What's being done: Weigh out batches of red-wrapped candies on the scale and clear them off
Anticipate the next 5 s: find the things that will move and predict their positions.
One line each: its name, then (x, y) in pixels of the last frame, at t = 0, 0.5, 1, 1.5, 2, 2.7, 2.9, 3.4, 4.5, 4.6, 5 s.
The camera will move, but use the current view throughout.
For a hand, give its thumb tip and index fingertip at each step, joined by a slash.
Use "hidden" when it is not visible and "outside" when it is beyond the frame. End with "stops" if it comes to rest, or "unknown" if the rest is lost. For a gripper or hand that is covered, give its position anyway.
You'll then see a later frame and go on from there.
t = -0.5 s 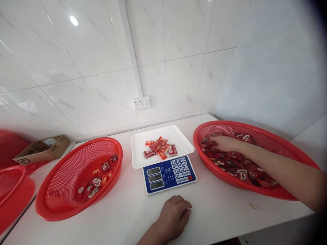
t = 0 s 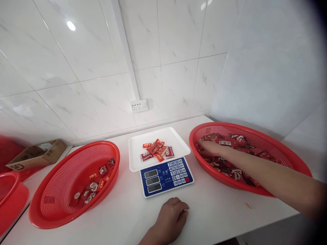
red plastic mesh basket: (9, 201) (9, 201) (9, 201) (9, 201) (9, 201) (9, 201) (9, 201) (9, 201) (72, 166) (73, 167) (85, 179)
small red square candy: hidden hidden hidden (193, 158) (182, 203) (182, 209) (183, 209) (186, 216) (192, 215) (192, 216) (179, 191)
small red and white candy: hidden hidden hidden hidden hidden (165, 158) (168, 170) (177, 203) (182, 206) (182, 205) (169, 178)
left hand: (184, 213)/(190, 211) (185, 214)/(190, 211) (185, 215)/(190, 210) (186, 217)/(190, 211) (188, 210)/(184, 206) (170, 163)/(165, 157) (171, 158)/(166, 152) (176, 211)/(178, 202) (96, 173)/(87, 168) (97, 177)/(88, 172) (114, 196)/(108, 185)
right hand: (201, 151)/(197, 148) (204, 134)/(201, 136) (168, 141)/(166, 142) (188, 155)/(185, 152) (180, 199)/(183, 203) (181, 199)/(180, 201) (182, 200)/(180, 202) (184, 207)/(177, 193) (185, 197)/(182, 203) (185, 197)/(182, 203) (172, 174)/(168, 174)

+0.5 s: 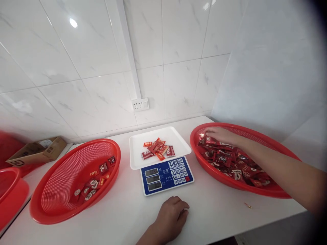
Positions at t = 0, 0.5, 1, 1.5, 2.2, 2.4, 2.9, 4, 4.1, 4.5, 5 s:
red plastic mesh basket: (10, 196) (10, 196) (10, 196) (10, 196) (10, 196) (10, 196) (10, 196) (73, 163) (74, 164) (86, 176) (88, 180)
small red square candy: hidden hidden (194, 158) (183, 201) (182, 207) (183, 207) (186, 214) (192, 214) (192, 214) (180, 190) (188, 211)
small red and white candy: hidden hidden hidden hidden (166, 157) (169, 168) (177, 202) (182, 204) (182, 203) (170, 176) hidden
left hand: (185, 212)/(190, 210) (185, 213)/(190, 209) (186, 215)/(190, 209) (188, 208)/(184, 204) (171, 162)/(166, 156) (172, 157)/(167, 151) (176, 209)/(179, 200) (97, 170)/(87, 165) (98, 174)/(89, 170) (115, 193)/(108, 183) (119, 201)/(114, 187)
right hand: (205, 134)/(202, 135) (169, 140)/(167, 141) (190, 154)/(186, 151) (180, 197)/(183, 201) (182, 198)/(180, 200) (183, 198)/(180, 200) (184, 205)/(177, 192) (185, 195)/(183, 202) (185, 195)/(182, 202) (173, 173)/(169, 173) (177, 193)/(173, 194)

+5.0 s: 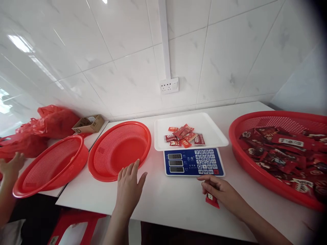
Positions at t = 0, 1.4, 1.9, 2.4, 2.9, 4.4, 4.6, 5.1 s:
red plastic mesh basket: (120, 150) (115, 157) stops
small red square candy: (212, 200) (209, 206) (201, 183) (203, 204) (203, 208) (204, 204) stops
dark red candy packet: (199, 140) (199, 140) (199, 140) (196, 137) (194, 134) hidden hidden hidden
left hand: (144, 172)/(140, 160) (172, 178)/(174, 171) (208, 195)/(201, 182) (199, 214)/(204, 198) (200, 216)/(205, 201) (203, 212)/(204, 199) (204, 212)/(204, 199) (205, 210)/(204, 198)
right hand: (202, 181)/(196, 180) (202, 190)/(198, 190) (203, 175)/(198, 173) (190, 136)/(192, 131) (184, 136)/(192, 128) (186, 135)/(191, 125) stops

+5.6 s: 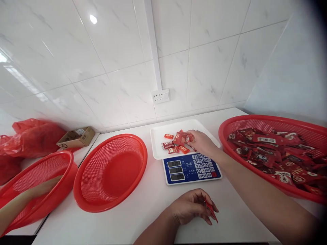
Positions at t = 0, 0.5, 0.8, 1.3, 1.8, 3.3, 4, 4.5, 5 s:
small red square candy: (211, 210) (212, 210) (213, 210) (212, 208) (209, 204) (210, 206) (208, 203) (202, 183) (177, 144)
orange-red and white candy packet: (189, 138) (191, 126) (156, 131) (118, 175) stops
dark red candy packet: hidden (195, 132) (169, 152) (117, 191) (117, 191) (117, 191) (117, 191) (117, 191) hidden
dark red candy packet with white lettering: (168, 145) (168, 145) (168, 145) (166, 147) (163, 144) (106, 183) stops
bunch of red-wrapped candies: (179, 142) (179, 142) (179, 142) (179, 142) (179, 142) (173, 140) (130, 152) (113, 188) (113, 188)
left hand: (214, 218)/(209, 204) (213, 219)/(210, 205) (212, 219)/(210, 204) (211, 218)/(209, 203) (208, 214)/(205, 200) (211, 216)/(207, 202) (209, 213)/(205, 200) (202, 187)/(193, 178) (177, 143)/(175, 135)
right hand: (189, 141)/(185, 134) (198, 129)/(191, 124) (161, 135)/(157, 128) (172, 153)/(163, 150) (168, 148)/(164, 149) (170, 140)/(170, 142) (122, 149)/(122, 141) (211, 173)/(206, 170) (217, 197)/(210, 194)

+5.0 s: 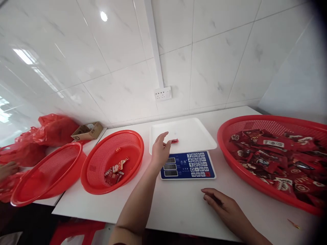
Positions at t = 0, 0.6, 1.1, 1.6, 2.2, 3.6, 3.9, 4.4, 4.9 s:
red candy packet with gold print: hidden hidden hidden hidden hidden (246, 125) (251, 121) (195, 130) (167, 136)
red candy packet with white print: hidden hidden hidden hidden hidden (259, 138) (269, 137) (218, 138) (198, 136)
left hand: (170, 141)/(170, 133) (200, 198)/(203, 199) (199, 198)/(204, 200) stops
right hand: (205, 194)/(200, 191) (259, 155)/(248, 144) (277, 151)/(259, 146) (238, 153)/(232, 147) (228, 154)/(225, 148) (248, 126)/(244, 127) (253, 123)/(248, 123) (202, 127)/(198, 126) (186, 126)/(186, 128)

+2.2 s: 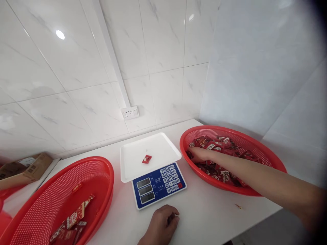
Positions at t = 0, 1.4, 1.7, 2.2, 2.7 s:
red candy packet with gold print: hidden (196, 137) (198, 133) (163, 147) (139, 157)
red candy packet with white print: hidden (205, 146) (210, 144) (180, 151) (166, 152)
right hand: (190, 162)/(187, 157) (197, 137)/(195, 138) (199, 135)/(196, 135) (167, 143)/(164, 143) (154, 144)/(155, 145)

